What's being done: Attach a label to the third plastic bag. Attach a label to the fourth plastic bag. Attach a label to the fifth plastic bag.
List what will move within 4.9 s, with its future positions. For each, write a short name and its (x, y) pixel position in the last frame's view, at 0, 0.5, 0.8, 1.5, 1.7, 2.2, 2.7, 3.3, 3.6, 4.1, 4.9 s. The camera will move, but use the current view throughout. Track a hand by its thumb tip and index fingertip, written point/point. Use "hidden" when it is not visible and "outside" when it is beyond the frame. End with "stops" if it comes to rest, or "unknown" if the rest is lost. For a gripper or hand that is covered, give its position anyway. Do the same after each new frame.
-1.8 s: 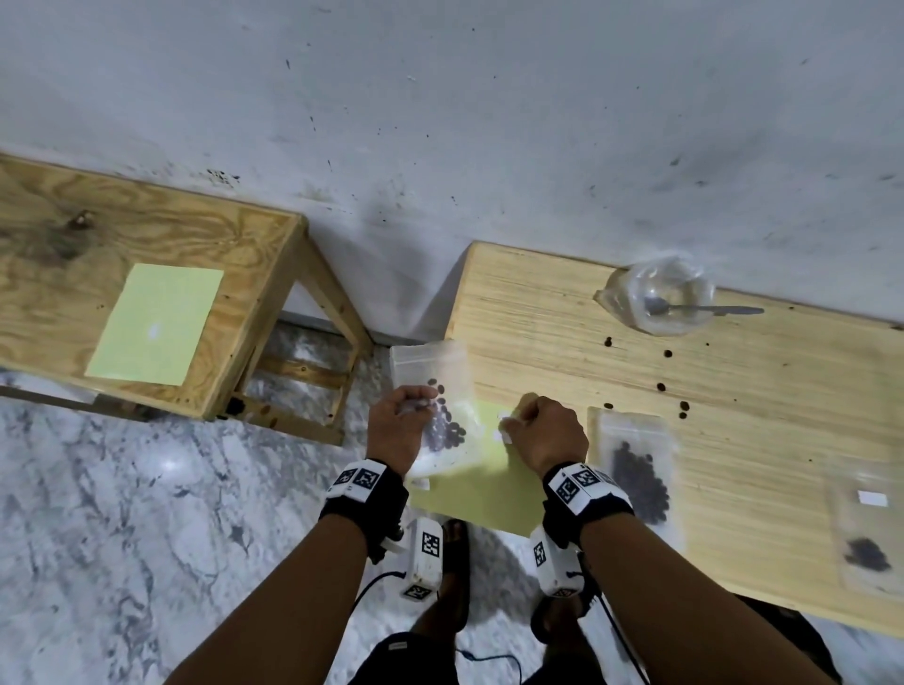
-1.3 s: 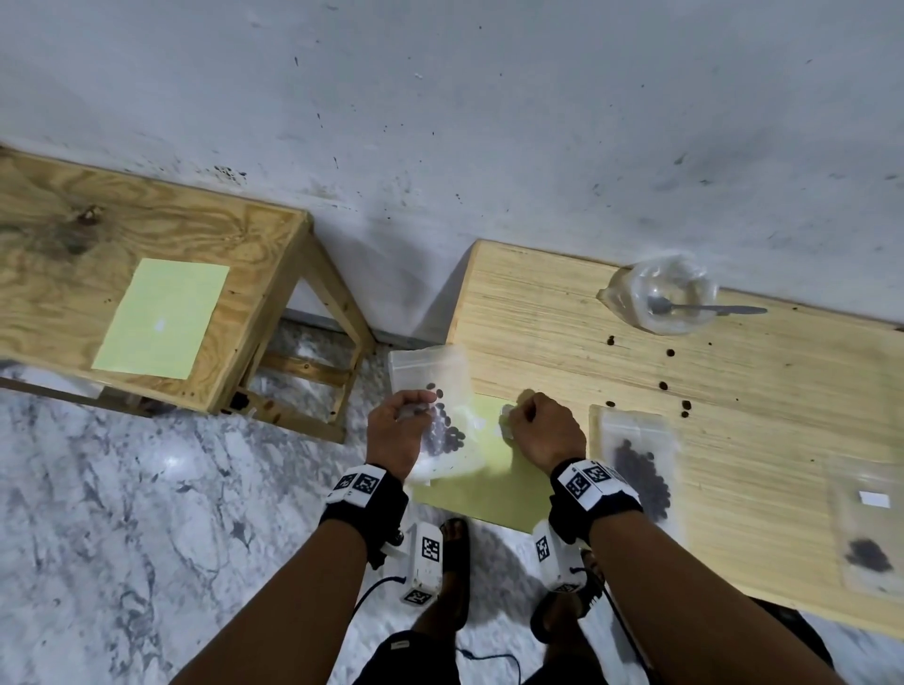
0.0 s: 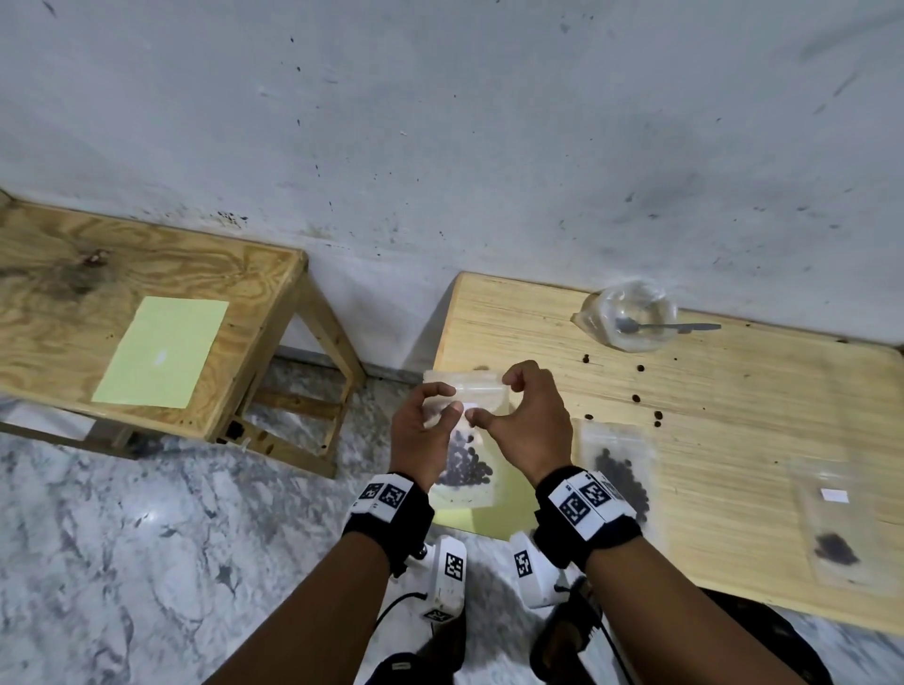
clear zip bag of black granules: (465, 439) (468, 442) (476, 436) (735, 490) (822, 519) (846, 520) stops
clear zip bag of black granules: (621, 480) (621, 480) (621, 480) (621, 480) (621, 480) (621, 480) (621, 480) (616, 487) (601, 473) (458, 421) (458, 414)
small white label: (465, 410) (468, 412) (476, 403) (741, 462) (827, 489) (848, 497) stops
left hand: (459, 406)/(453, 397) (458, 407)/(457, 399) (463, 401)/(460, 390) (724, 484)/(726, 464) (827, 518)/(809, 501) (831, 510)/(832, 499) (624, 454)/(621, 447) (600, 480)/(592, 470) (578, 471)/(585, 463) (455, 420)/(462, 404) (449, 402)/(452, 388)
right hand: (469, 409)/(504, 385) (472, 417)/(512, 400) (484, 412)/(508, 407) (770, 516)/(777, 498) (847, 536)/(859, 525) (861, 536)/(874, 522) (660, 509)/(674, 485) (634, 505)/(653, 493) (643, 486)/(645, 480) (548, 444)/(539, 432) (535, 429)/(534, 432)

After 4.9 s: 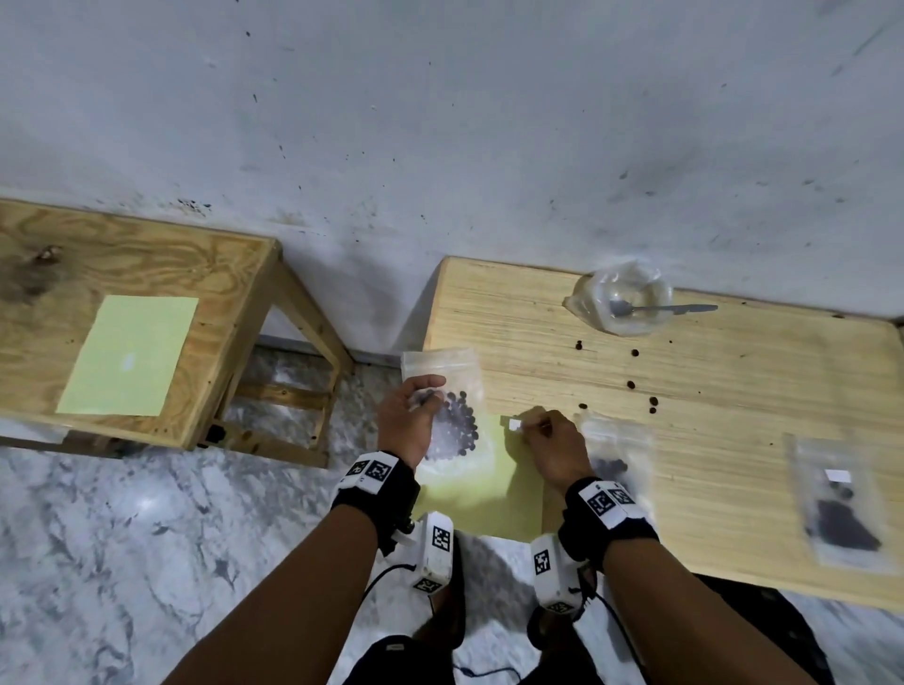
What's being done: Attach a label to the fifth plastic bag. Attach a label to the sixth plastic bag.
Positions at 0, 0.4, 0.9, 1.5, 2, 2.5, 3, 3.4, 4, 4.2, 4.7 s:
clear zip bag of black granules: (448, 412) (483, 429) (507, 446) (505, 449) (538, 433) (724, 483) (838, 505) stops
clear zip bag of black granules: (617, 463) (617, 463) (617, 463) (617, 463) (617, 463) (617, 463) (617, 463) (617, 463) (619, 484) (619, 486) (568, 458)
small white label: (514, 424) (498, 403) (505, 406) (500, 409) (530, 397) (724, 452) (839, 474) stops
left hand: (438, 400)/(441, 386) (471, 406)/(476, 381) (499, 411)/(509, 392) (492, 414)/(495, 393) (526, 418)/(529, 387) (701, 484)/(708, 473) (836, 510)/(823, 487) (780, 488)/(790, 479) (603, 481)/(593, 469) (612, 486)/(593, 474) (559, 452)/(566, 446)
right hand: (529, 423)/(528, 426) (513, 408)/(533, 393) (514, 404)/(540, 391) (510, 414)/(547, 397) (560, 457)/(571, 452) (752, 522)/(762, 507) (857, 544)/(866, 523) (797, 546)/(805, 543) (630, 510)/(642, 509) (631, 510)/(637, 511) (613, 459)/(607, 449)

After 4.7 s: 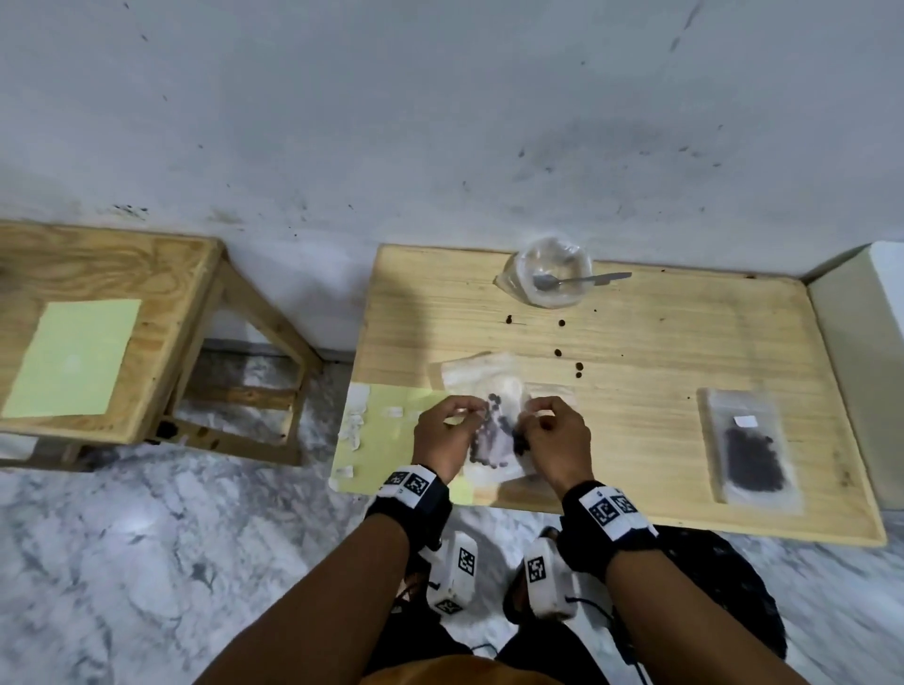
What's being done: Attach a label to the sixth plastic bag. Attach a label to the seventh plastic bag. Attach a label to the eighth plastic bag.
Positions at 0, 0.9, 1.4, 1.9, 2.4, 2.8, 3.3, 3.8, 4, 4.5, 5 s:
clear zip bag of black granules: (489, 421) (351, 382) (379, 398) (414, 411) (430, 419) (429, 418) (442, 422) (599, 423) (687, 444) (738, 449) (750, 449)
small white label: hidden hidden (413, 384) (412, 376) (428, 386) (428, 387) (438, 392) (615, 391) (707, 410) (759, 417) (751, 417)
left hand: (479, 415)/(483, 408) (343, 383)/(341, 369) (360, 386)/(360, 371) (398, 387)/(400, 359) (416, 381)/(418, 365) (419, 382)/(418, 364) (428, 389)/(427, 369) (588, 419)/(594, 399) (682, 445)/(682, 419) (709, 438)/(713, 418) (518, 416)/(520, 406)
right hand: (531, 419)/(525, 410) (423, 415)/(422, 420) (420, 381)/(428, 393) (420, 371)/(428, 378) (434, 376)/(463, 368) (431, 381)/(459, 374) (444, 389)/(472, 386) (632, 444)/(643, 427) (728, 457)/(732, 443) (761, 454)/(774, 434) (565, 457)/(573, 432)

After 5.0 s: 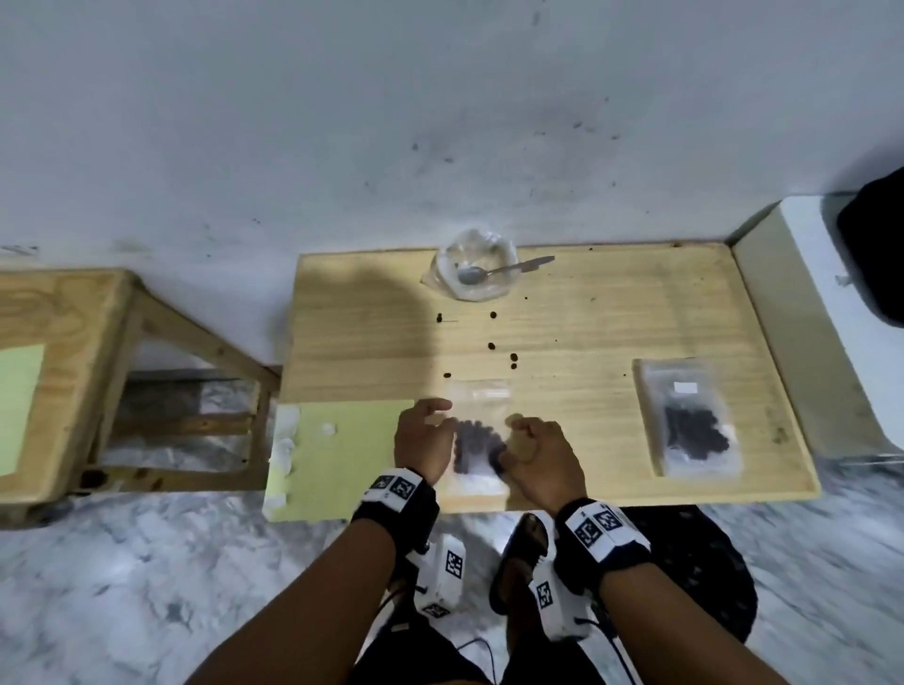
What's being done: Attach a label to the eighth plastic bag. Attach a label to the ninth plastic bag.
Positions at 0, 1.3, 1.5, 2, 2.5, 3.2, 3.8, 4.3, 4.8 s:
clear zip bag of black granules: (479, 438) (229, 419) (233, 421) (246, 418) (300, 411) (366, 412) (379, 427) (396, 421) (531, 395)
small white label: (328, 428) (328, 428) (324, 428) (314, 430) (305, 388) (332, 391) (353, 401) (373, 399) (538, 365)
left hand: (450, 418)/(451, 408) (201, 423)/(191, 409) (202, 427)/(194, 412) (216, 420)/(204, 405) (255, 403)/(248, 383) (327, 401)/(321, 381) (338, 407)/(332, 389) (359, 396)/(357, 388) (515, 396)/(517, 376)
right hand: (500, 454)/(508, 427) (317, 433)/(331, 429) (316, 429)/(327, 430) (314, 431)/(311, 421) (314, 384)/(306, 380) (330, 384)/(366, 351) (356, 405)/(386, 377) (375, 401)/(403, 380) (565, 421)/(566, 403)

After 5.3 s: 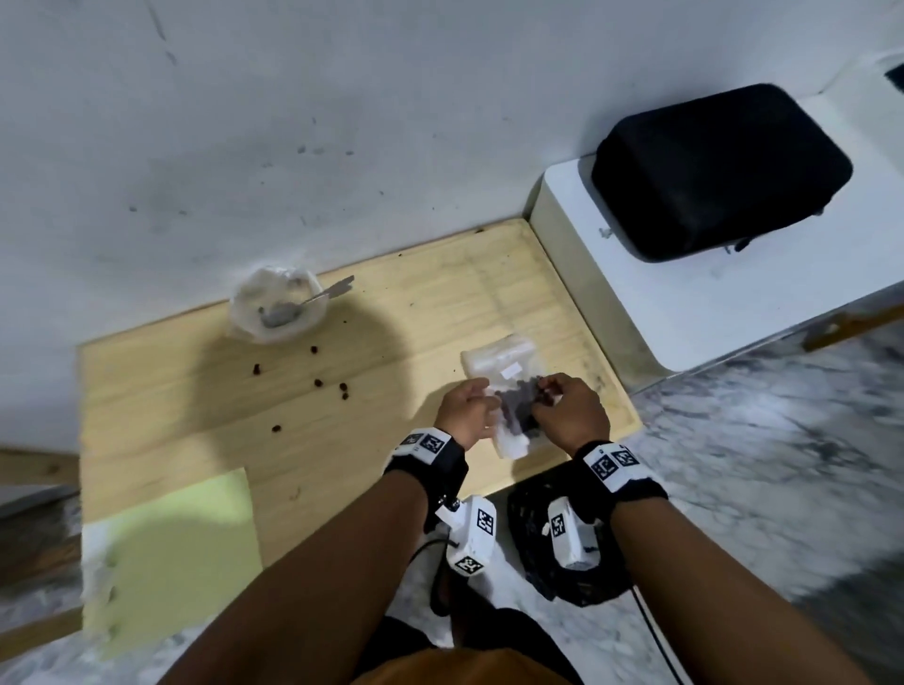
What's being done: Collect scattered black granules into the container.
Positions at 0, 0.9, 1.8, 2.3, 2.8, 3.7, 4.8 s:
metal spoon: (305, 302) (305, 302) (312, 286) (384, 293) (388, 315) stops
plastic-lined clear container: (277, 304) (277, 304) (289, 302) (254, 305) (226, 314) (219, 311) (208, 320)
left hand: (494, 407)/(491, 388) (247, 349)/(244, 335) (271, 333)/(258, 303) (243, 326)/(234, 326) (227, 321)/(212, 335) (225, 318)/(212, 332) (217, 332)/(200, 342)
right hand: (538, 406)/(538, 391) (366, 329)/(361, 315) (347, 268)/(337, 269) (427, 287)/(426, 289) (416, 319)/(435, 315) (317, 355)/(313, 352) (428, 366)/(420, 355)

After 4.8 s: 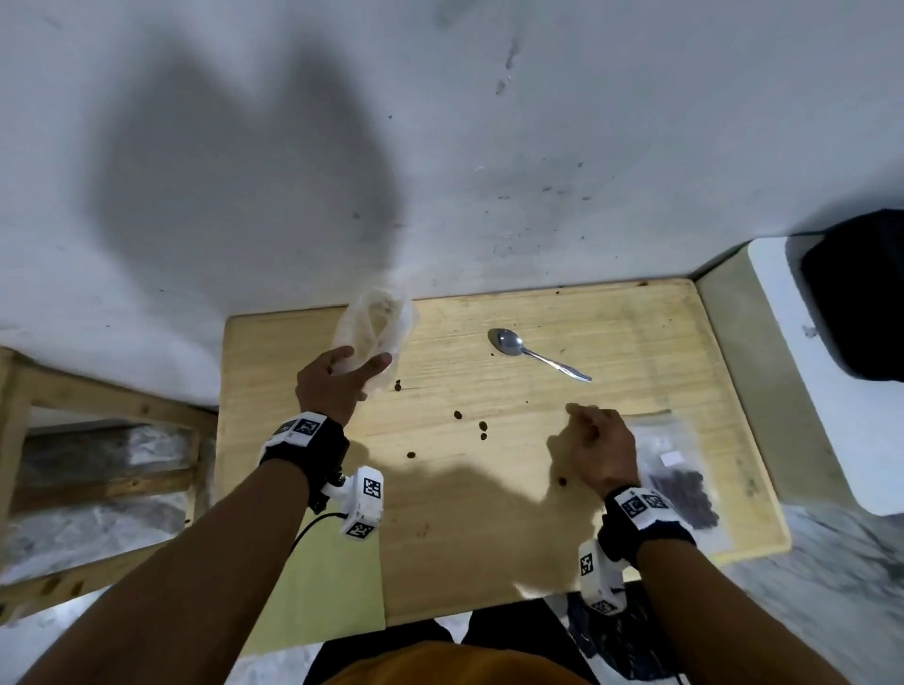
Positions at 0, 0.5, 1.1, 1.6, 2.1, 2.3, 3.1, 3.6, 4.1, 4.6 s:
plastic-lined clear container: (374, 332) (400, 327) (415, 328) (410, 329) (391, 338) (389, 333) (378, 334) (369, 339) (360, 338) (355, 336)
left hand: (388, 352)/(356, 349) (416, 345)/(382, 339) (429, 351)/(395, 342) (422, 353)/(387, 345) (406, 357)/(371, 348) (403, 355)/(367, 346) (390, 358)/(358, 349) (382, 362)/(353, 352) (374, 364)/(344, 356) (370, 360)/(339, 352)
right hand: (577, 426)/(568, 412) (574, 489)/(562, 480) (547, 472)/(549, 470) (518, 424)/(520, 433) (487, 426)/(488, 424) (507, 404)/(498, 423) (491, 433)/(488, 439) (503, 417)/(494, 430) (454, 415)/(462, 419) (472, 398)/(467, 416)

